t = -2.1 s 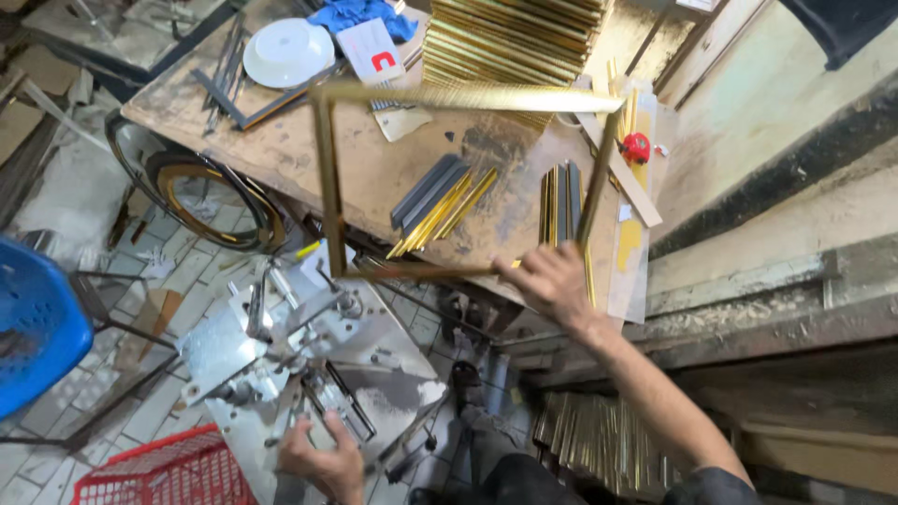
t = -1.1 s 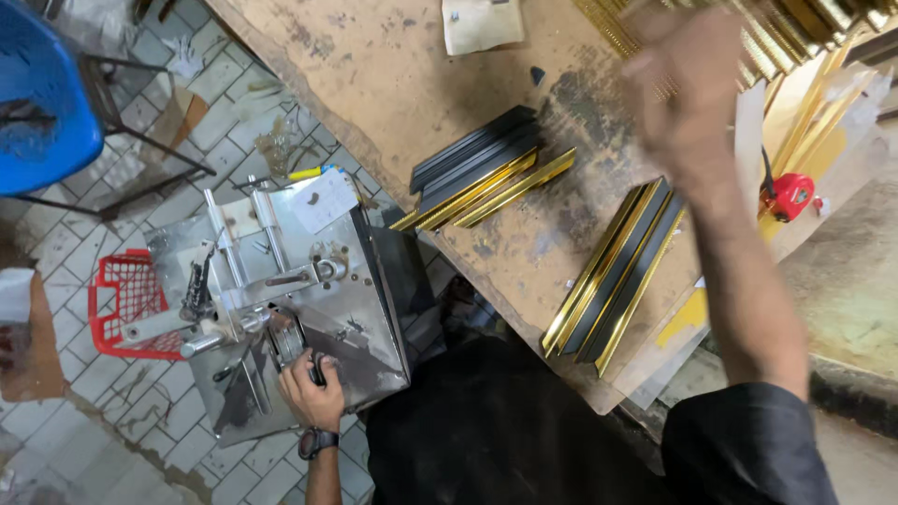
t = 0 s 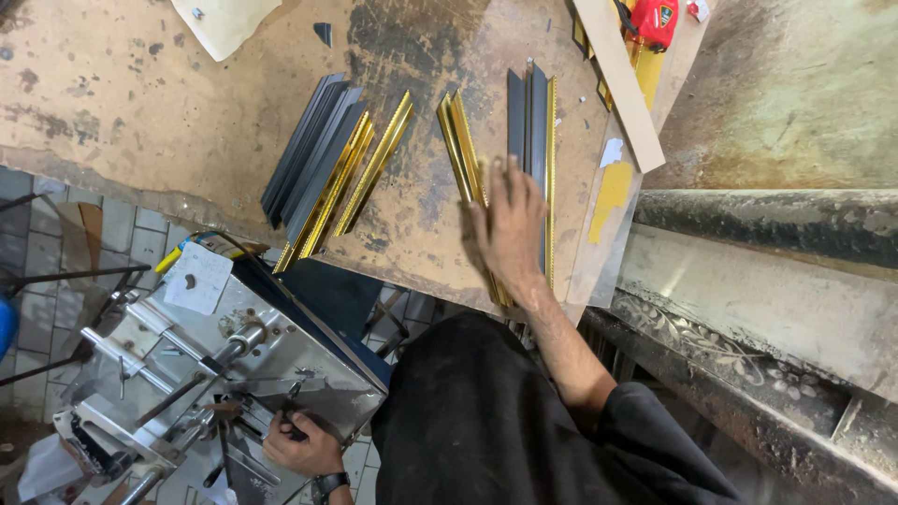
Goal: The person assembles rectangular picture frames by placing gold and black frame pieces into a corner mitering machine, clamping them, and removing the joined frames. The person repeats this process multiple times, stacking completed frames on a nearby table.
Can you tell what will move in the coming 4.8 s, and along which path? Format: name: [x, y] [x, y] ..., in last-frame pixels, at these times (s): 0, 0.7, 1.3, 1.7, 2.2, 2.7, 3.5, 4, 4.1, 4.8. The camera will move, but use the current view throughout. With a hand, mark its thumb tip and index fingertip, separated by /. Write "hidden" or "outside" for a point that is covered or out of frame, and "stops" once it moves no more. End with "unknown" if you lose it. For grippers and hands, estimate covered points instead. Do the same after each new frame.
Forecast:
long black frame strip: [515, 147] [496, 180] stops
short black and gold strip: hidden hidden hidden hidden hidden [322, 210] [322, 210] [364, 180] [374, 179] [385, 172]
short black frame strips: [314, 154] [314, 154] [314, 154] [314, 154] [314, 154] [314, 154] [314, 154] [314, 154] [314, 154] [316, 194]
right hand: [475, 202]/[500, 162] [517, 196]/[527, 163] [521, 199]/[536, 171] [516, 196]/[563, 155] [497, 209]/[526, 163] [366, 210]/[342, 179] [362, 210]/[363, 188] [369, 208]/[343, 194] [380, 206]/[351, 195] [345, 199]/[323, 189]

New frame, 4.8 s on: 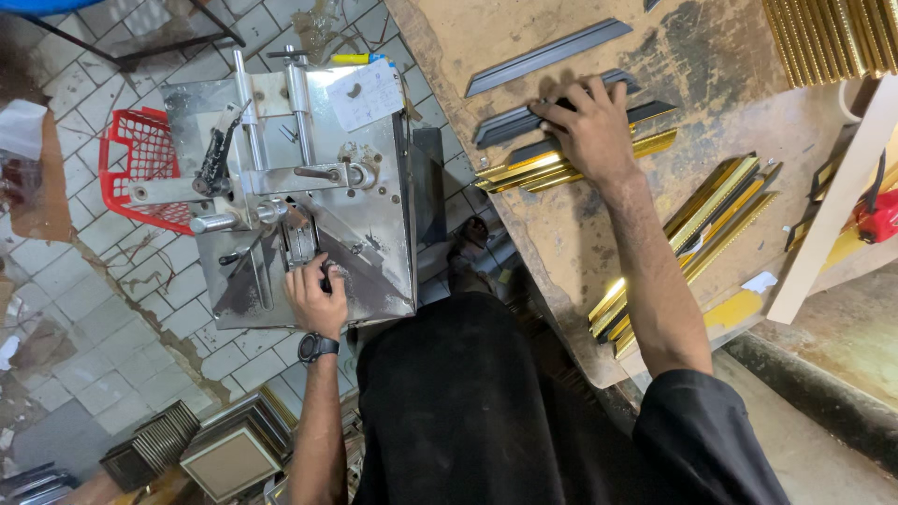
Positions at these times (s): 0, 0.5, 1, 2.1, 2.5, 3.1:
short gold frame strip: [547, 56] [542, 71] [816, 164] [831, 214] stops
short black frame strips: [550, 109] [575, 101] stops
right hand: [541, 133]/[534, 110] [561, 69]/[554, 43] [807, 203]/[826, 184] [680, 192]/[709, 172] [669, 251]/[693, 240] [536, 171]/[528, 141]

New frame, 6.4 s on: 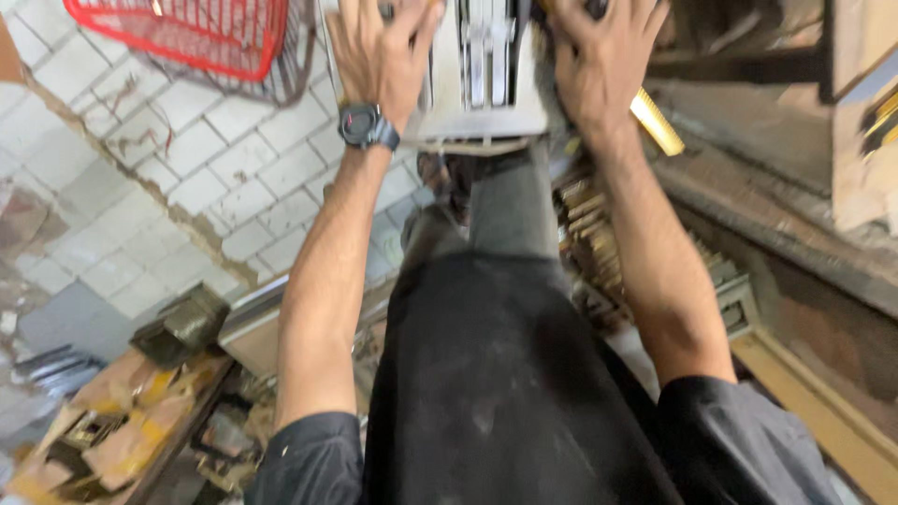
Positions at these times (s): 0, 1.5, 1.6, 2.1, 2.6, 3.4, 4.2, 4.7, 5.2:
gold picture frame assembly: [638, 105] [588, 37] outside outside stops
long gold frame strip: hidden hidden hidden outside outside [600, 81] [594, 31] [597, 35] [607, 33]
left hand: [435, 12]/outside [439, 165]/[433, 141] [445, 171]/[441, 150] outside outside [427, 41]/[426, 13] outside [445, 2]/outside outside
right hand: [566, 32]/[560, 5] [690, 199]/[705, 173] [787, 188]/[836, 160] outside outside [583, 90]/[587, 52] [563, 3]/outside [556, 8]/outside [571, 6]/outside

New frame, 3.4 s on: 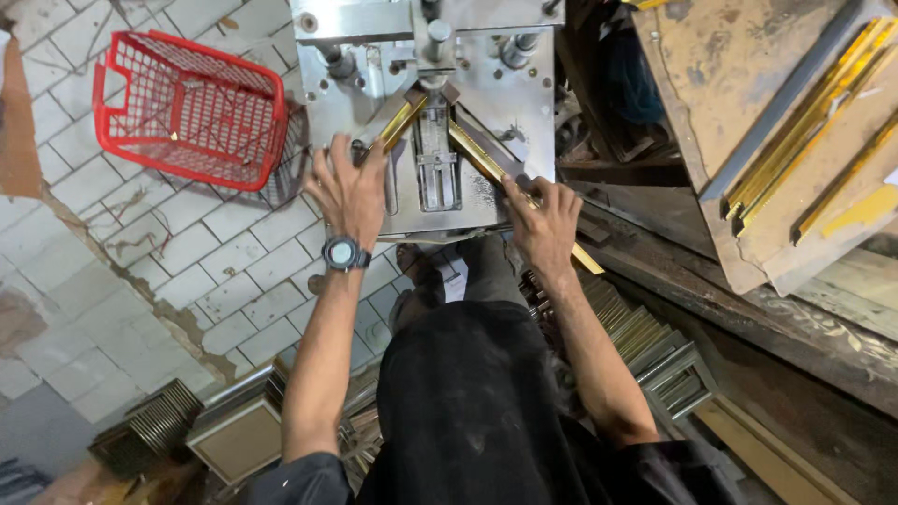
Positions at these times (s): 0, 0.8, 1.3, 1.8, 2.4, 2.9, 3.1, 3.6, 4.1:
gold picture frame assembly: [851, 122] [851, 122] [851, 122] [851, 122] [851, 122] [851, 122] [856, 113] [773, 216] [614, 247]
long gold frame strip: [519, 194] [511, 159] [513, 162] [519, 162] [485, 215] [406, 267] [483, 240] [565, 241] [407, 340]
short gold frame strip: [386, 137] [393, 116] [392, 122] [395, 118] [379, 232] [333, 309] [418, 283] [443, 253] [283, 378]
left hand: [386, 169]/[385, 150] [397, 140]/[391, 119] [398, 143]/[396, 122] [401, 135]/[398, 115] [430, 242]/[430, 212] [430, 250]/[428, 238] [504, 230]/[502, 215] [573, 231]/[581, 210] [433, 329]/[411, 327]
right hand: [508, 200]/[506, 174] [488, 141]/[482, 118] [482, 144]/[480, 122] [493, 143]/[483, 116] [522, 262]/[543, 247] [825, 193]/[878, 189] [829, 188]/[864, 184] [611, 227]/[600, 216] [634, 231]/[680, 224]

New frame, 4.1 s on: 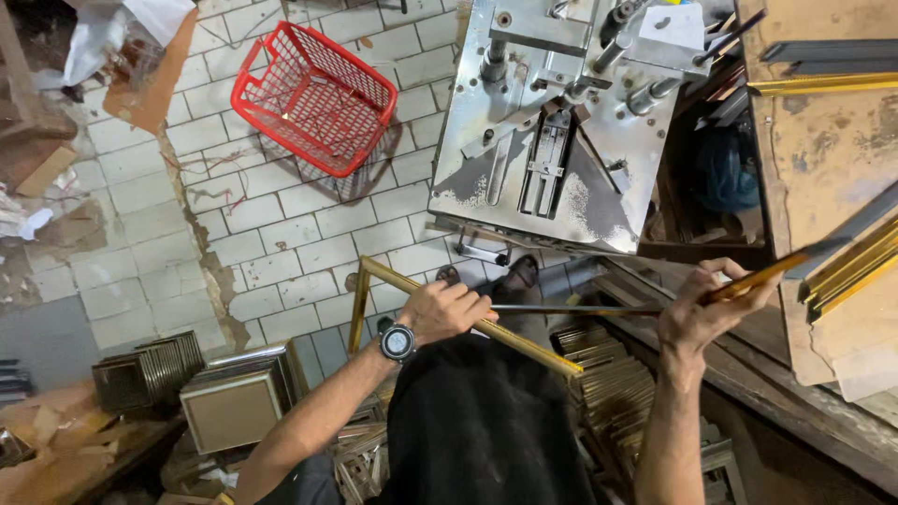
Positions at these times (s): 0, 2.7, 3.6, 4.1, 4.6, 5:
gold picture frame assembly: [673, 303] hidden [507, 205] [480, 226] [476, 187] [490, 230]

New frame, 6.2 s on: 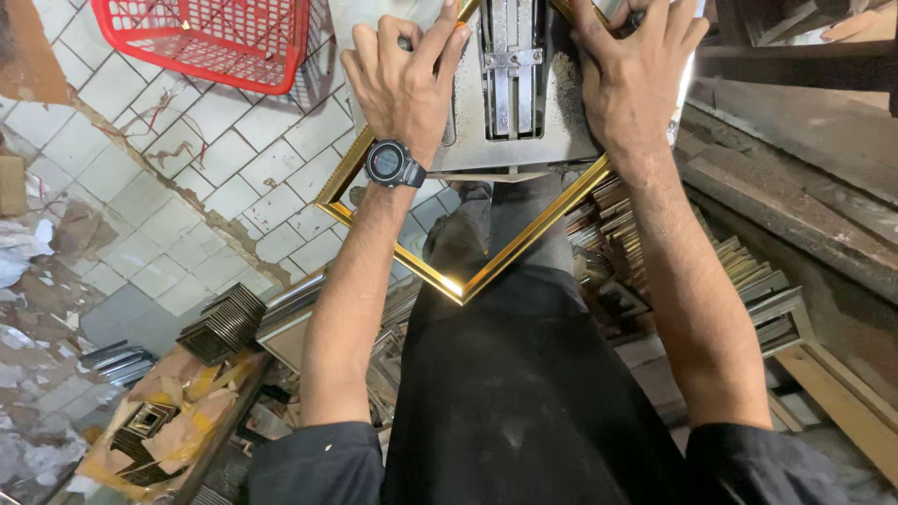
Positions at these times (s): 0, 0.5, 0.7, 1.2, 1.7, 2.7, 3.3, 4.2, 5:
gold picture frame assembly: [477, 137] [469, 147] [471, 148] [479, 141] [485, 139] [486, 159] [529, 223] hidden hidden
left hand: [464, 29]/outside [457, 32]/[436, 2] [421, 61]/[488, 17] [469, 31]/[434, 15] [472, 34]/outside [415, 116]/[348, 57] [440, 196]/[375, 156] [563, 39]/[533, 7] [571, 28]/outside
right hand: [598, 36]/[589, 2] [593, 51]/[583, 14] [587, 47]/[584, 26] [597, 43]/[592, 13] [586, 45]/[587, 14] [604, 75]/[614, 26] [639, 276]/[624, 258] unknown

